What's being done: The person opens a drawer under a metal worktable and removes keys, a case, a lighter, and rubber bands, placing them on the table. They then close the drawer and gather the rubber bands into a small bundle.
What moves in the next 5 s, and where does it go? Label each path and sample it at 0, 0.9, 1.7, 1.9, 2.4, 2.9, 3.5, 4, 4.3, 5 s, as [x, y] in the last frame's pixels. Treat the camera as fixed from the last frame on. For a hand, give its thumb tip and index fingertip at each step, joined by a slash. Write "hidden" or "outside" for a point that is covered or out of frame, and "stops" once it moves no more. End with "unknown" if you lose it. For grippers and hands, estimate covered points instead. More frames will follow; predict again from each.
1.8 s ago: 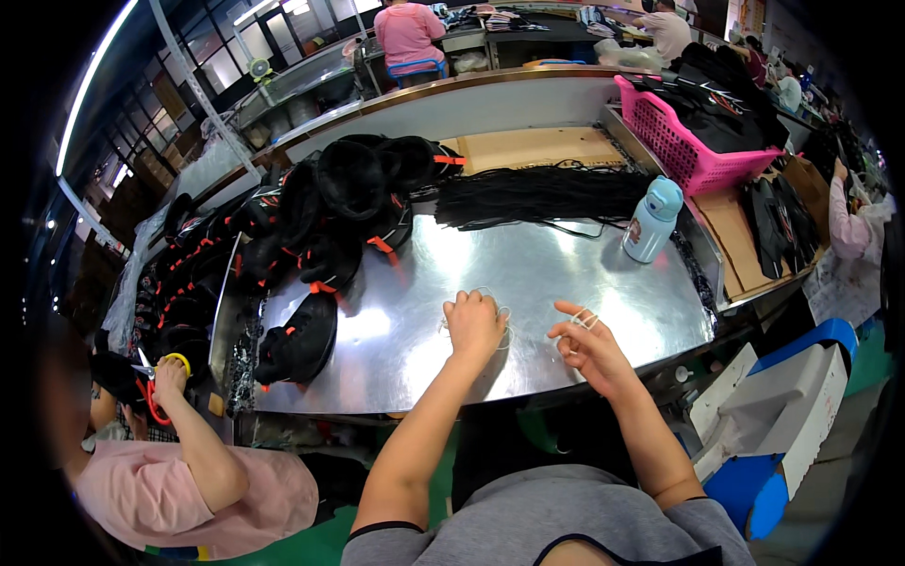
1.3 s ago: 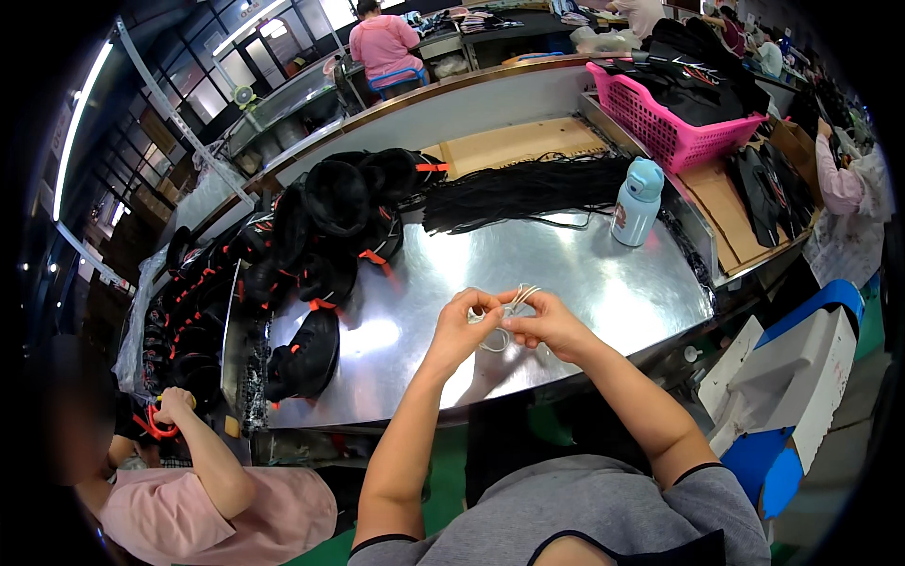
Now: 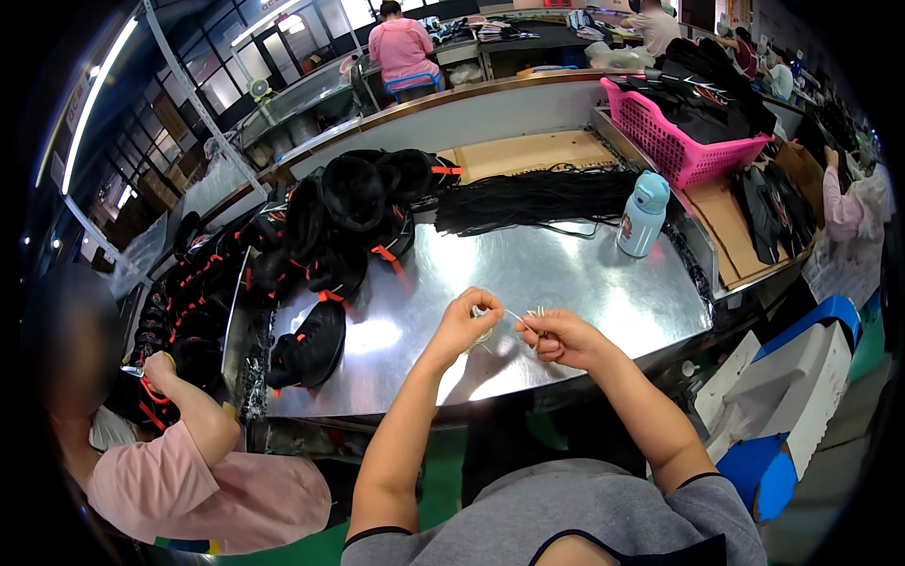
bundle of white rubber bands: [532, 318] [571, 305] [554, 299] [535, 294] [547, 292] [543, 296] [534, 304] [556, 300] [547, 292] [555, 303]
left hand: [499, 316]/[498, 315] [481, 295]/[476, 288] [478, 300]/[477, 300] [489, 300]/[488, 301] [468, 312]/[467, 308] [470, 310]/[467, 307] [478, 301]/[476, 299] [467, 305]/[465, 307] [463, 291]/[463, 291] [447, 329]/[439, 329]
right hand: [528, 317]/[518, 328] [571, 300]/[551, 301] [541, 308]/[529, 301] [518, 305]/[510, 299] [554, 284]/[529, 275] [525, 306]/[518, 295] [537, 296]/[518, 297] [554, 297]/[537, 287] [535, 297]/[522, 289] [543, 307]/[533, 303]

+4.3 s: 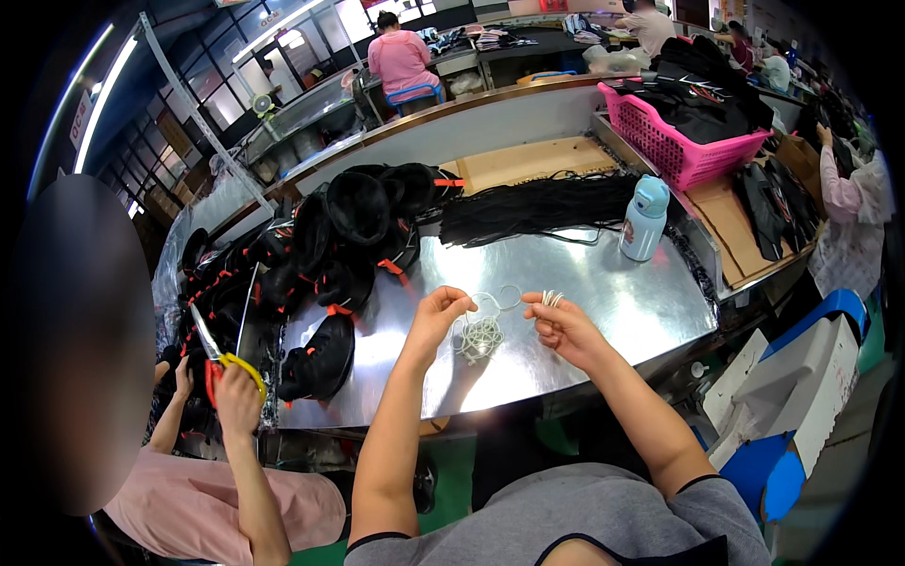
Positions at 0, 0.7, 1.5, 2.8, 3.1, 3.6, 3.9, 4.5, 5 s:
bundle of white rubber bands: [550, 300] [558, 310] [533, 324] [522, 291] [488, 293] [509, 283] [489, 296] [526, 292] [571, 286]
left hand: [467, 302]/[468, 301] [454, 339]/[446, 339] [487, 315]/[483, 313] [454, 301]/[458, 306] [456, 298]/[460, 303] [456, 300]/[460, 306] [456, 301]/[462, 304] [433, 301]/[436, 302] [456, 318]/[452, 311]
right hand: [538, 305]/[526, 298] [547, 315]/[537, 311] [531, 322]/[516, 326] [503, 303]/[495, 300] [476, 302]/[474, 305] [494, 294]/[490, 293] [477, 312]/[478, 307] [533, 277]/[524, 282] [580, 277]/[563, 272]

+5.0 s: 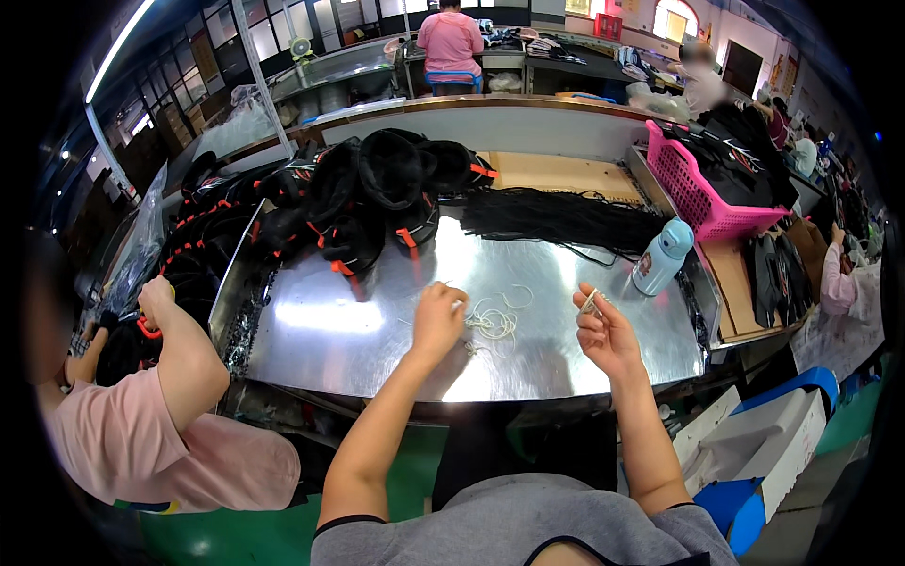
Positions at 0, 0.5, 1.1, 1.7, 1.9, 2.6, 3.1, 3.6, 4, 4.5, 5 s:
bundle of white rubber bands: [588, 301] [591, 316] [529, 296] [554, 307] [565, 304] [528, 311] [528, 307] [533, 310] [532, 315] [549, 302] [566, 305]
tangle of loose white rubber bands: [491, 323] [491, 323] [491, 323] [491, 323] [506, 338] [501, 331] [499, 325] [495, 315] [502, 310] [497, 329] [491, 349]
left hand: [463, 305]/[461, 297] [487, 311]/[487, 308] [499, 297]/[496, 295] [503, 323]/[504, 315] [502, 337]/[508, 330] [498, 316]/[497, 312] [498, 307]/[494, 303] [486, 290]/[483, 282] [500, 295]/[497, 283] [509, 310]/[510, 295] [491, 317]/[491, 312]
right hand: [599, 295]/[583, 286] [591, 313]/[576, 305] [513, 302]/[508, 303] [555, 298]/[544, 298] [561, 303]/[552, 302] [511, 323]/[510, 315] [514, 310]/[516, 317] [522, 310]/[522, 319] [534, 301]/[524, 306] [550, 292]/[541, 298] [561, 302]/[553, 301]

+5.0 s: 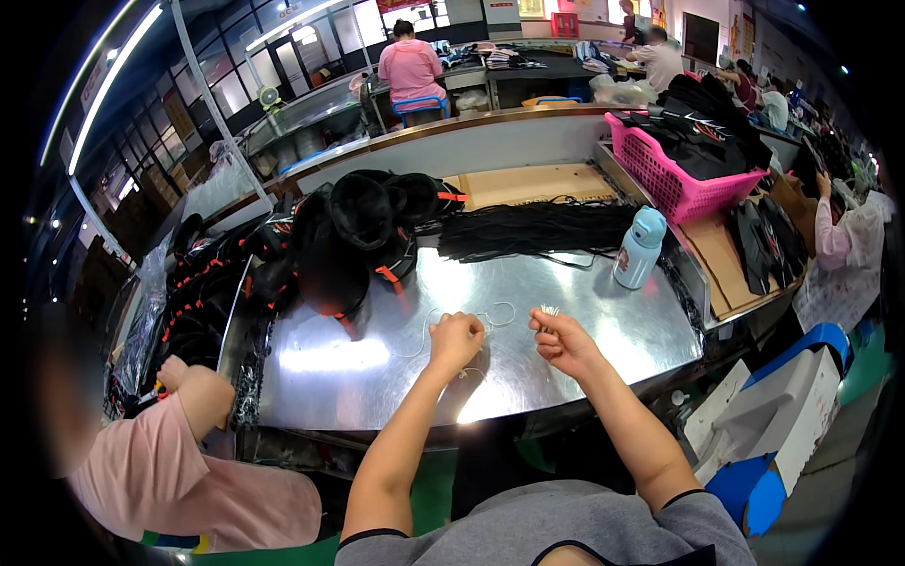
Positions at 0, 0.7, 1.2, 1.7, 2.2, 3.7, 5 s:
bundle of white rubber bands: [546, 314] [517, 320] [514, 341] [534, 324] [520, 312] [530, 333] [509, 338]
left hand: [479, 337]/[478, 332] [481, 317]/[482, 318] [476, 321]/[477, 317] [471, 348]/[474, 339] [498, 339]/[497, 336] [460, 365]/[466, 356] [446, 325]/[449, 328]
right hand: [540, 312]/[533, 313] [505, 326]/[504, 337] [514, 340]/[503, 352] [527, 331]/[513, 313] [502, 329]/[502, 328] [522, 340]/[504, 326] [494, 353]/[492, 355]

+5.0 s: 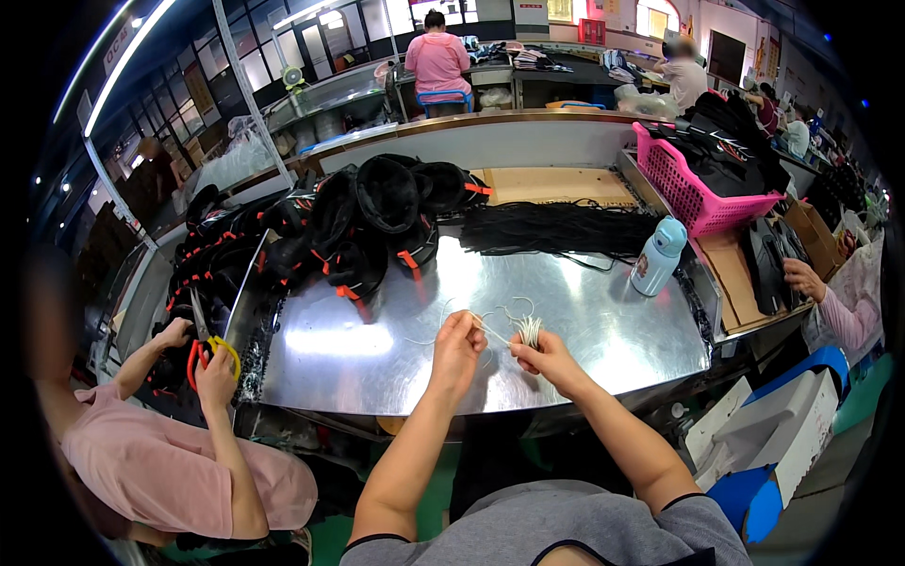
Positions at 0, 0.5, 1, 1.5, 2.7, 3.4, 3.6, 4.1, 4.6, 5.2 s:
bundle of white rubber bands: [529, 333] [524, 327] [535, 331] [540, 341] [533, 307] [529, 309] [541, 315] [522, 326] [549, 301] [603, 350]
tangle of loose white rubber bands: hidden hidden hidden hidden [473, 325] [476, 333] [481, 342] [504, 348] [498, 356] [482, 399]
left hand: [467, 314]/[471, 317] [499, 338]/[498, 333] [474, 326]/[473, 326] [489, 336]/[486, 337] [469, 331]/[467, 329] [473, 346]/[468, 346] [476, 352]/[472, 349] [487, 327]/[496, 321] [486, 324]/[497, 326] [439, 340]/[450, 350]
right hand: [513, 346]/[510, 348] [509, 339]/[507, 343] [526, 341]/[520, 341] [540, 341]/[529, 349] [524, 317]/[527, 312] [522, 322]/[528, 320] [531, 324]/[537, 330] [512, 337]/[509, 338] [536, 306]/[529, 312] [600, 341]/[588, 346]

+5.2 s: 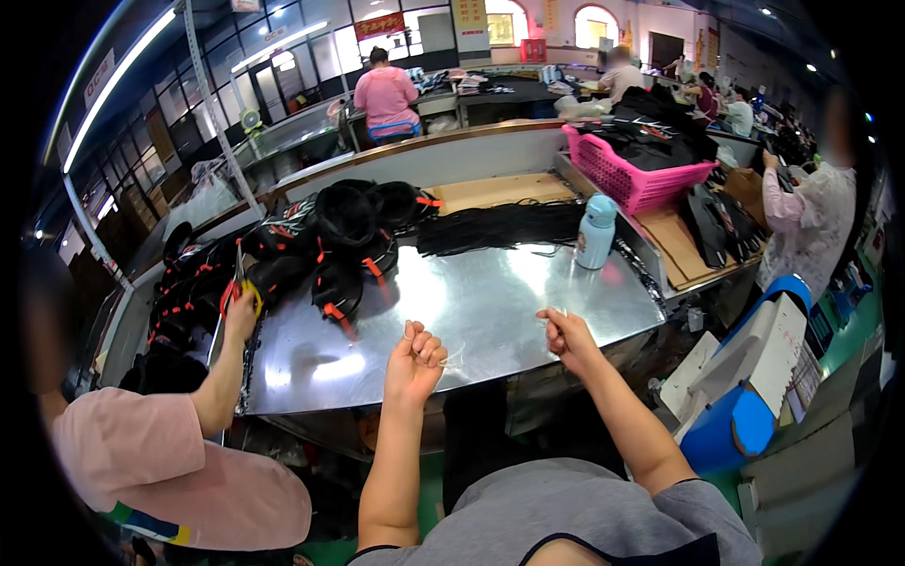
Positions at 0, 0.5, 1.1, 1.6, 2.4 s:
bundle of white rubber bands: [554, 317] [575, 320] [571, 286] [572, 315] [550, 446]
tangle of loose white rubber bands: [447, 362] [450, 377] [446, 364] [446, 363] [539, 410]
left hand: [404, 322]/[414, 328] [414, 338]/[425, 345] [434, 340]/[439, 350] [433, 331]/[440, 340] [507, 358]/[518, 367]
right hand: [550, 309]/[540, 316] [581, 313]/[568, 318] [585, 276]/[558, 277] [572, 312]/[564, 320] [543, 449]/[532, 451]

